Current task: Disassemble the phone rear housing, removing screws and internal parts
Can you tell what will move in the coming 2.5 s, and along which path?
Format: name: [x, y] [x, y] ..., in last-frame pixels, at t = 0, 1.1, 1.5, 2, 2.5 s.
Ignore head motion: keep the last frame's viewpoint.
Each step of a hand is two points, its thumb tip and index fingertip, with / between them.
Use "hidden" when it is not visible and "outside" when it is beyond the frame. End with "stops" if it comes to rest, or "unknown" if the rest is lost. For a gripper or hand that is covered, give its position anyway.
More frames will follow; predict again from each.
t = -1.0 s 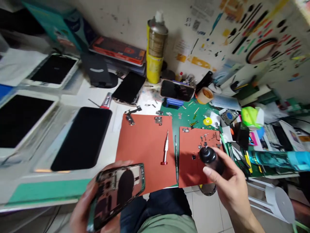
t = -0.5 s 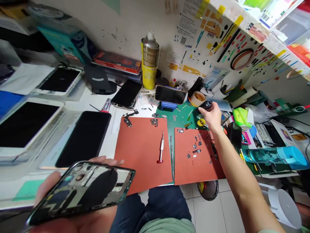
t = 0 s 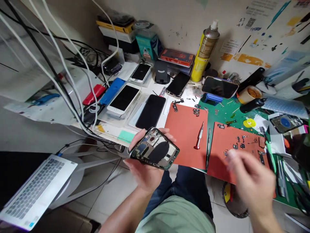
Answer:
open phone rear housing: [155, 149] [156, 191] [152, 183] [153, 201] [155, 203]
left hand: [115, 164]/[144, 131] outside/[142, 199] [111, 231]/[135, 180] outside/[145, 214] outside/[141, 208]
right hand: [240, 144]/[240, 142] [178, 182]/[170, 189] stops

